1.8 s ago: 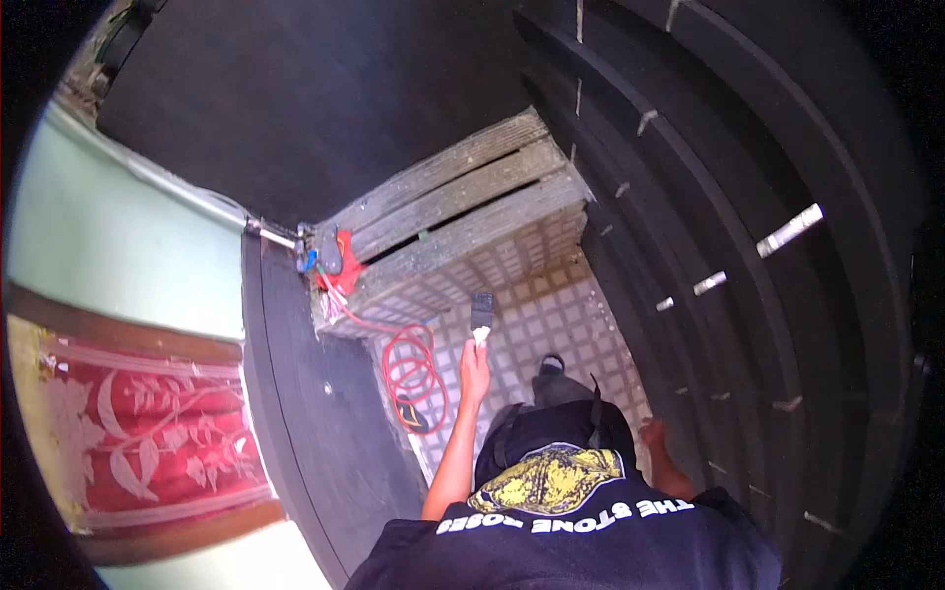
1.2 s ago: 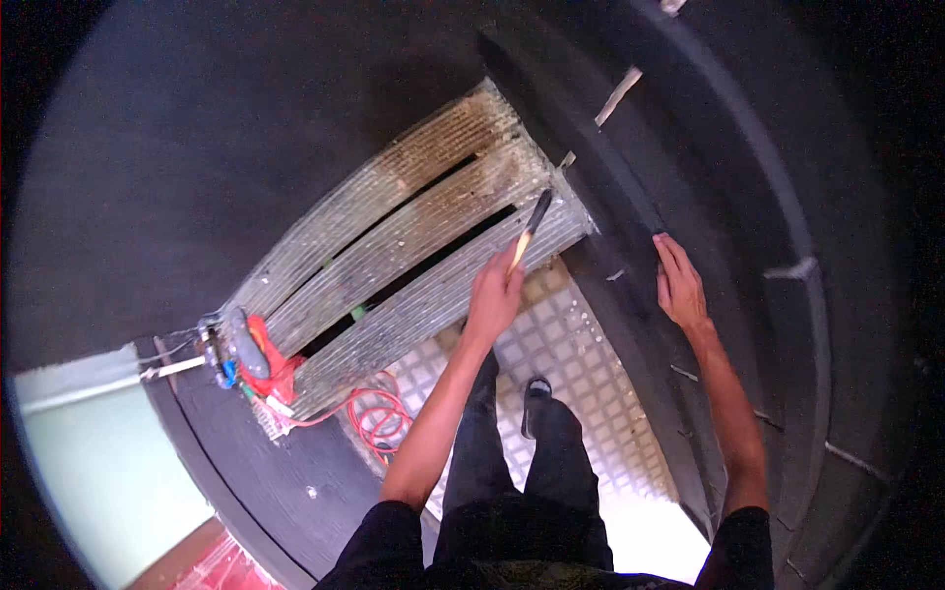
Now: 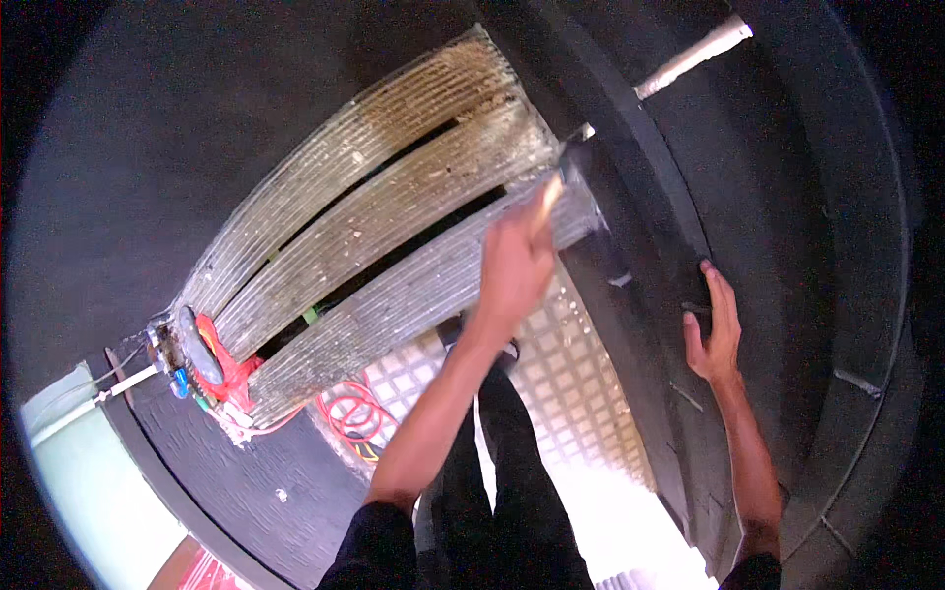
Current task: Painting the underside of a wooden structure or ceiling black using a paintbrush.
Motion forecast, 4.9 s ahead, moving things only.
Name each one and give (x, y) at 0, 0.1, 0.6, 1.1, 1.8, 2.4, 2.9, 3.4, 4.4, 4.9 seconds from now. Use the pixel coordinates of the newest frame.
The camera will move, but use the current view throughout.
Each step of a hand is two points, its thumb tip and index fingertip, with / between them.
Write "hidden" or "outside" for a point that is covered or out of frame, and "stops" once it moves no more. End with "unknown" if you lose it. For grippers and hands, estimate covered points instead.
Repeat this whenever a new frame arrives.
paintbrush with wooden handle: (555, 186) (530, 111) (536, 109) (505, 79) (565, 180) (478, 113) (496, 63) (536, 85) (619, 239) (626, 256)
left hand: (542, 229)/(549, 187) (521, 159)/(522, 126) (530, 157)/(533, 123) (500, 108)/(503, 102) (551, 214)/(560, 202) (468, 143)/(469, 146) (493, 104)/(488, 85) (501, 137)/(502, 91) (578, 269)/(603, 233) (588, 297)/(608, 257)
right hand: (697, 312)/(709, 268) (695, 312)/(705, 265) (689, 316)/(700, 271) (687, 323)/(699, 280) (695, 332)/(707, 291) (693, 328)/(703, 285) (688, 327)/(696, 284) (686, 322)/(692, 280) stops

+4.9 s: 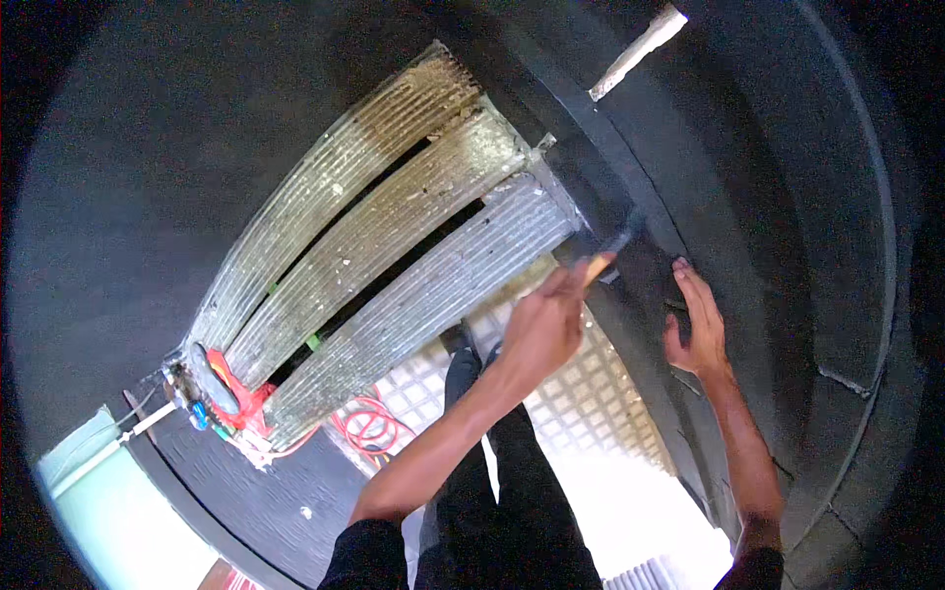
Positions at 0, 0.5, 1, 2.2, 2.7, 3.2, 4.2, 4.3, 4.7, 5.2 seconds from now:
paintbrush with wooden handle: (601, 261) (587, 267) (500, 205) (489, 113) (483, 110) (446, 101) (399, 28) (428, 33) (417, 35) (416, 27)
left hand: (567, 305)/(583, 264) (559, 302)/(571, 268) (486, 238)/(486, 226) (477, 158)/(492, 126) (465, 141)/(477, 114) (424, 130)/(435, 94) (401, 76)/(409, 72) (422, 73)/(427, 69) (408, 60)/(420, 69) (412, 60)/(410, 70)
right hand: (679, 318)/(678, 270) (680, 317)/(679, 266) (677, 315)/(679, 269) (671, 331)/(679, 288) (675, 337)/(680, 292) (672, 336)/(679, 294) (671, 331)/(675, 291) stops

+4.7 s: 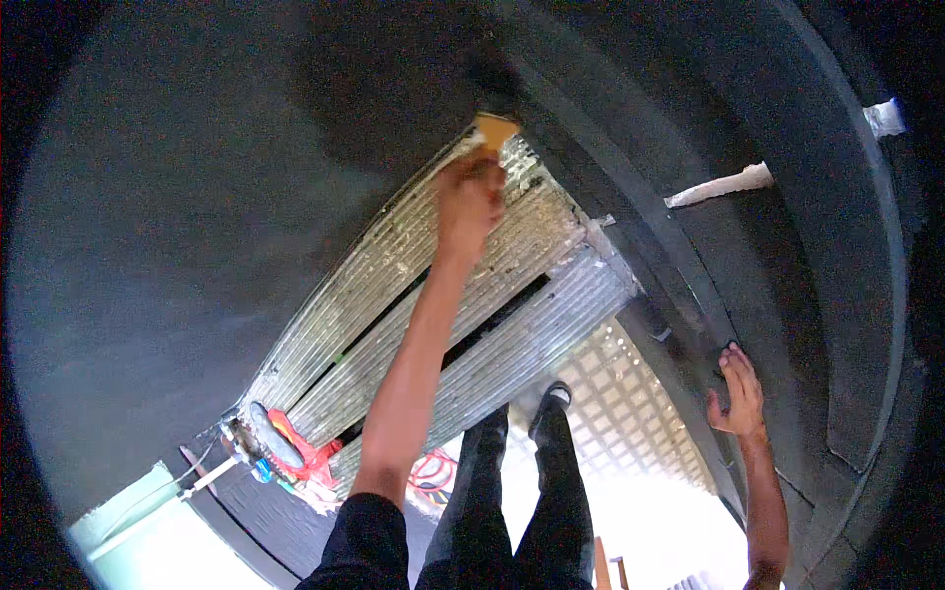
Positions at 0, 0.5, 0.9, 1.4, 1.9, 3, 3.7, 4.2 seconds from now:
paintbrush with wooden handle: (496, 127) (490, 113) (487, 109) (559, 188) (584, 198) (597, 232) (577, 388) (677, 347)
left hand: (489, 155)/(503, 167) (490, 151)/(488, 161) (488, 153)/(485, 137) (554, 231)/(560, 203) (578, 252)/(577, 223) (604, 262)/(596, 267) (550, 408)/(558, 386) (504, 379)/(513, 352)
right hand: (717, 391)/(722, 358) (718, 389)/(722, 358) (720, 392)/(723, 359) (720, 393)/(725, 358) (719, 389)/(723, 353) (718, 386)/(727, 348) (564, 404)/(562, 388) (666, 356)/(670, 343)

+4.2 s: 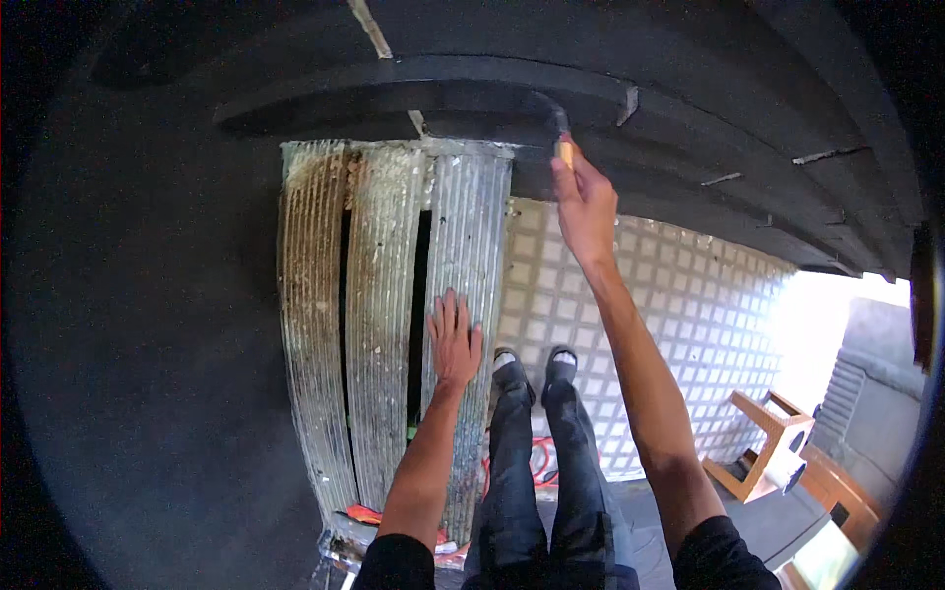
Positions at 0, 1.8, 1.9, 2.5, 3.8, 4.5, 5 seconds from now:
paintbrush with wooden handle: (564, 147) (472, 132) (449, 137) (579, 156) (676, 175) (644, 182) (537, 153)
right hand: (558, 162)/(558, 153) (508, 167)/(519, 140) (482, 166)/(489, 142) (563, 178)/(550, 174) (666, 191)/(656, 191) (628, 191)/(617, 188) (533, 176)/(532, 160)

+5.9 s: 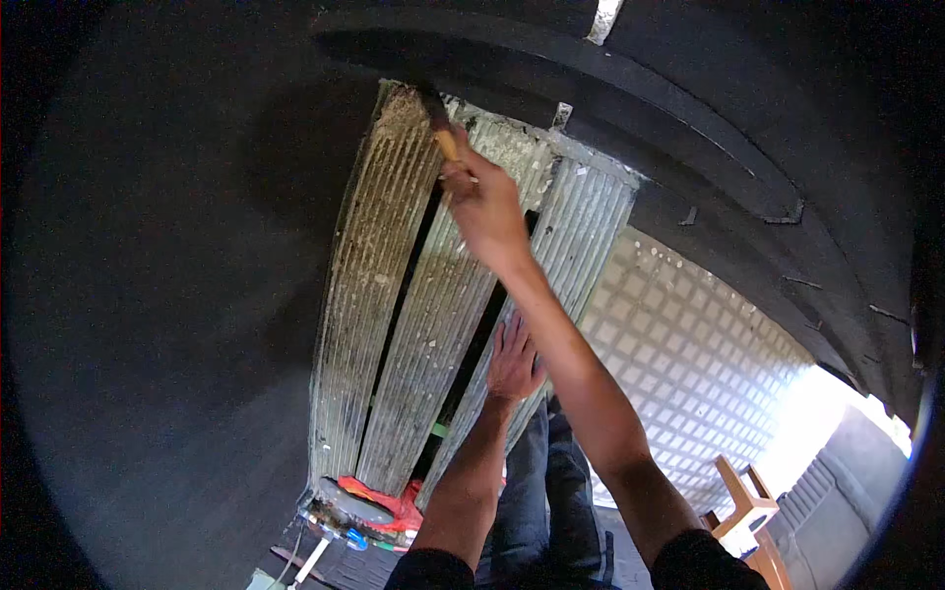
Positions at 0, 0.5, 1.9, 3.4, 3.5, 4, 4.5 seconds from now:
paintbrush with wooden handle: (444, 137) (630, 204) (425, 88) (360, 89) (388, 88) (630, 168) (733, 234)
right hand: (459, 166)/(469, 126) (587, 211)/(579, 216) (412, 127)/(420, 110) (366, 111)/(369, 80) (393, 115)/(393, 87) (625, 209)/(638, 174) (726, 269)/(736, 232)

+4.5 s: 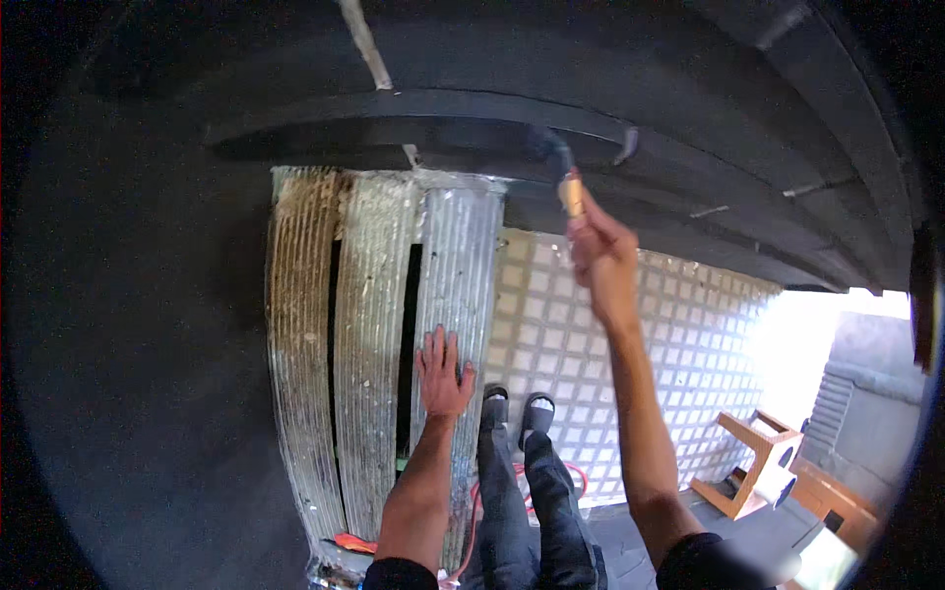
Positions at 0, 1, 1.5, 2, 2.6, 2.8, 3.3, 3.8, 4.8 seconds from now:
paintbrush with wooden handle: (571, 189) (571, 586) (713, 521) (646, 508) (778, 491) (782, 497) (793, 456) (786, 454) (794, 450)
right hand: (574, 222)/(578, 187) (572, 585)/(564, 588) (705, 528)/(700, 529) (656, 499)/(646, 505) (777, 494)/(772, 496) (784, 495)/(779, 497) (796, 453)/(791, 457) (792, 444)/(786, 456) (800, 443)/(793, 453)

